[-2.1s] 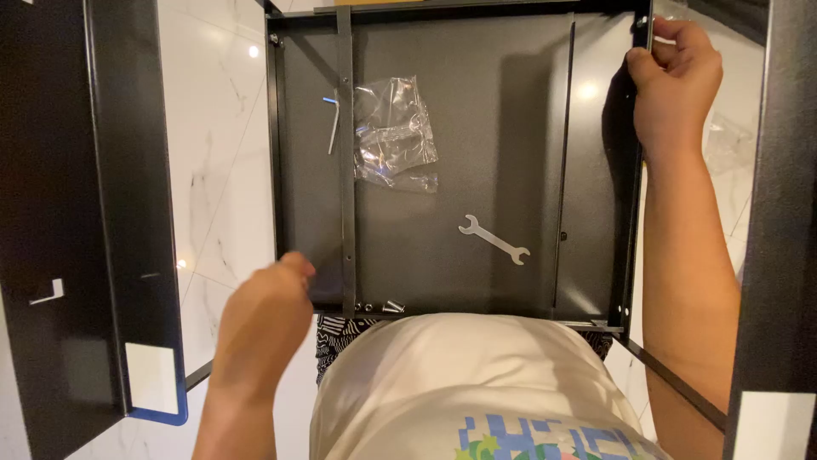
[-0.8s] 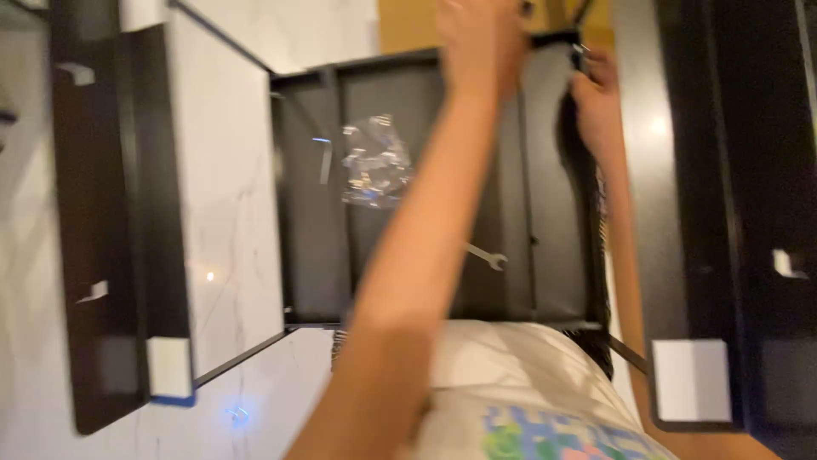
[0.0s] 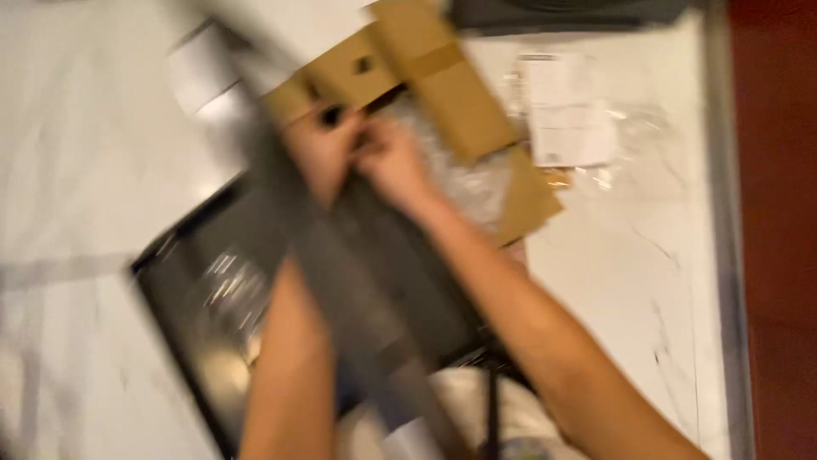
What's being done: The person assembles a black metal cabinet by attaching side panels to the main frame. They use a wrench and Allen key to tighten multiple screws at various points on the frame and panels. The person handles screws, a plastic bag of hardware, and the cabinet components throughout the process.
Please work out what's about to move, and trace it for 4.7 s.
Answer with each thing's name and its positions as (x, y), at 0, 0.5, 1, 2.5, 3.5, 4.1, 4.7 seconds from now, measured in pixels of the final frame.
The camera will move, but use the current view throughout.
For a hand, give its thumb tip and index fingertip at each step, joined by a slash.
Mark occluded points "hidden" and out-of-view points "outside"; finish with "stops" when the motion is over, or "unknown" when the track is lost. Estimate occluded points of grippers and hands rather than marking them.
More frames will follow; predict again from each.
black metal cabinet frame: (313, 313) (277, 302) (278, 268) (275, 239) (283, 212) (293, 215) (261, 225)
brown cardboard box: (408, 134) (408, 134) (439, 120) (502, 94) (155, 100) stops
crumpled translucent plastic wrap: (453, 172) (453, 172) (466, 130) (598, 18) stops
left hand: (361, 99)/(345, 99) (273, 153)/(251, 159) (264, 139)/(247, 139) (254, 144)/(239, 144) (280, 139)/(254, 140) (282, 121)/(258, 126) (316, 48)/(301, 58)
right hand: (355, 156)/(347, 126) (478, 198)/(506, 191) (476, 161)/(472, 160) (561, 106)/(591, 89) (521, 164)/(522, 144) (524, 164)/(523, 164) (451, 207)/(443, 210)

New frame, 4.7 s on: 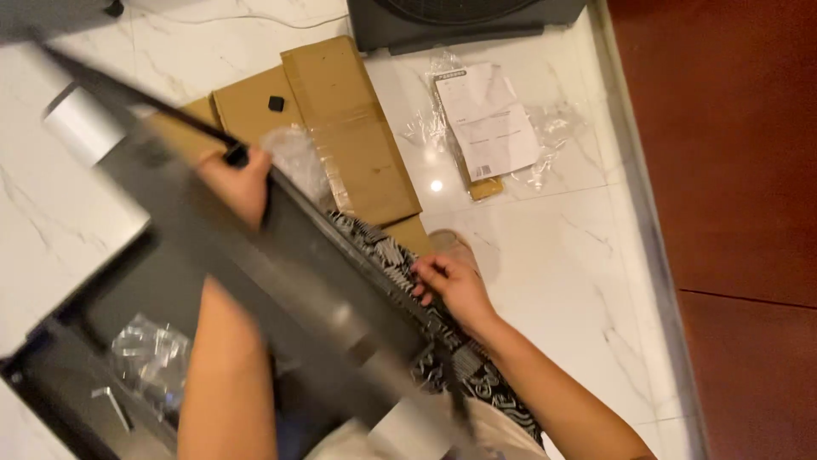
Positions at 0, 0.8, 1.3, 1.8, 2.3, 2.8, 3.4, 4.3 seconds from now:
black metal cabinet frame: (236, 332) (189, 352) (216, 342) (227, 337) (220, 333) (227, 320) (224, 323) (220, 334)
left hand: (258, 149)/(245, 160) (251, 177)/(182, 159) (413, 287)/(388, 280) (410, 262)/(391, 271) (397, 270)/(391, 266) (402, 267)/(388, 268) (390, 267)/(382, 277) (392, 269)/(388, 262)
right hand: (422, 265)/(415, 269) (437, 285)/(437, 285) (443, 281)/(445, 286) (440, 297)/(434, 298) (448, 303)/(451, 298) (437, 317)/(438, 305) (428, 327)/(426, 321) (432, 324)/(436, 306)

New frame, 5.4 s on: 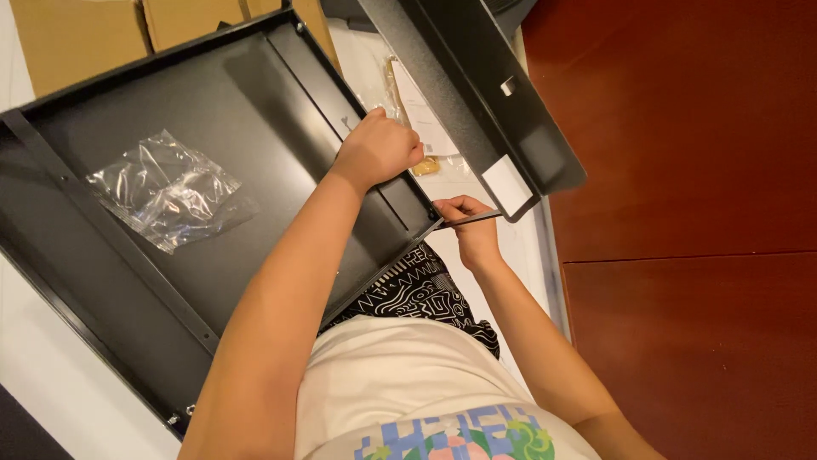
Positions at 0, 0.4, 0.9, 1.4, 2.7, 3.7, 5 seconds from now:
small silver screw: (434, 210) (440, 214) (440, 214) (439, 217) (434, 221) (435, 216) (423, 222)
left hand: (416, 148)/(399, 160) (419, 149)/(403, 161) (421, 200)/(408, 173) (421, 200)/(409, 177) (348, 207)/(359, 205) (143, 408)/(153, 410) (400, 226)/(401, 204)
right hand: (439, 204)/(439, 209) (443, 207)/(442, 210) (445, 209)/(445, 211) (446, 241)/(442, 217) (436, 242)/(444, 219) (437, 237)/(448, 218) (426, 244)/(435, 219)

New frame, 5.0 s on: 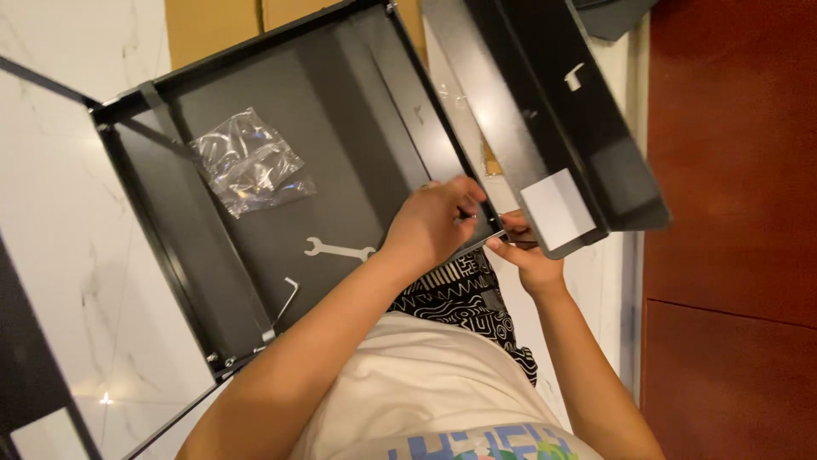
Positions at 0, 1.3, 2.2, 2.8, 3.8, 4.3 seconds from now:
small silver nut: (462, 215) hidden (482, 219) hidden (489, 223) (489, 223)
left hand: (469, 219)/(474, 199) (491, 223)/(489, 206) (490, 226)/(485, 205) (492, 229)/(487, 198) (465, 235)/(483, 225) (462, 229)/(482, 226)

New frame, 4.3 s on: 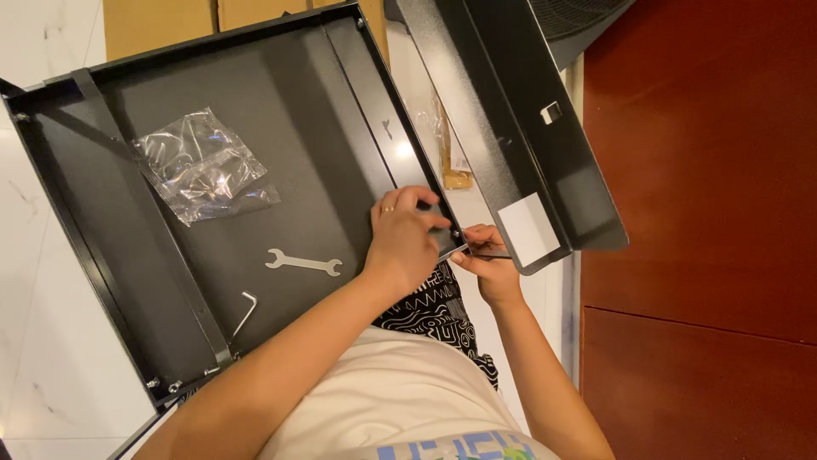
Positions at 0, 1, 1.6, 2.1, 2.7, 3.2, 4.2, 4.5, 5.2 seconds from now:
black metal cabinet frame: (251, 188) (255, 191) (257, 195) (258, 195) (256, 191) (255, 188) (267, 186) (262, 189) (266, 180)
left hand: (428, 240)/(447, 238) (456, 240)/(451, 236) (455, 240)/(447, 242) (454, 241)/(441, 244) (450, 238)/(448, 238) (453, 240)/(446, 236) (458, 242)/(451, 247) (456, 244)/(446, 249) (374, 258)/(373, 241)
right hand: (457, 258)/(469, 238) (456, 259)/(468, 239) (456, 263)/(468, 238) (455, 263)/(468, 239) (457, 264)/(467, 238) (455, 265)/(466, 238) (457, 267)/(467, 237) (457, 265)/(466, 236) (457, 268)/(465, 222)

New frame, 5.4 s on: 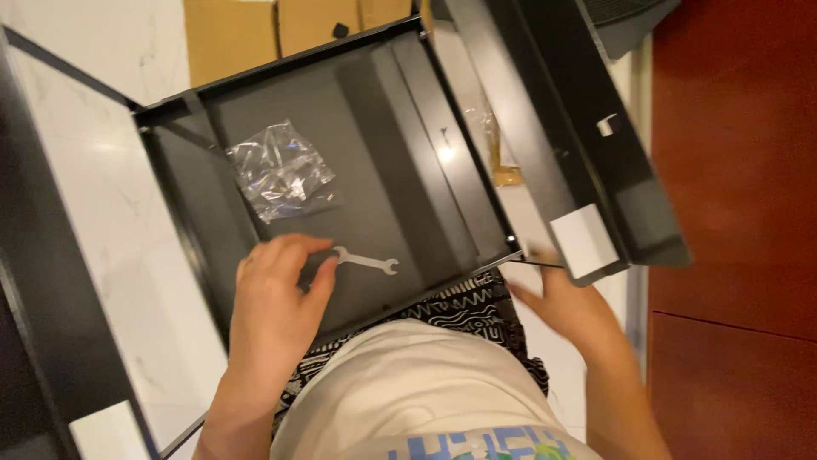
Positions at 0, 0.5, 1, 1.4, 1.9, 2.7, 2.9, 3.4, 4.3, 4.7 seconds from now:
black metal cabinet frame: (332, 185) (332, 185) (332, 185) (332, 185) (332, 185) (328, 187) (323, 186) (310, 184) (318, 179) (316, 177)
silver wrench: (365, 261) (362, 255) (382, 259) (415, 254) (472, 208) hidden hidden hidden (497, 191) (507, 199)
Allen key: (317, 301) (326, 292) (320, 261) (400, 215) hidden hidden hidden (520, 238) (540, 235) (534, 236)
left hand: (331, 265)/(325, 248) (322, 296)/(322, 283) (323, 271)/(319, 250) (392, 222)/(395, 199) (469, 217)/(482, 203) (518, 202)/(518, 201) (505, 204)/(491, 207) (517, 218)/(506, 216) (505, 202)/(495, 203) (511, 213)/(498, 209)
right hand: (506, 285)/(528, 249) (380, 270)/(373, 241) (400, 267)/(404, 260) (434, 265)/(429, 258) (586, 282)/(582, 285) (572, 211)/(568, 186) (560, 213)/(552, 190) (548, 230)/(537, 218) (550, 246)/(544, 251) (544, 247)/(536, 251)

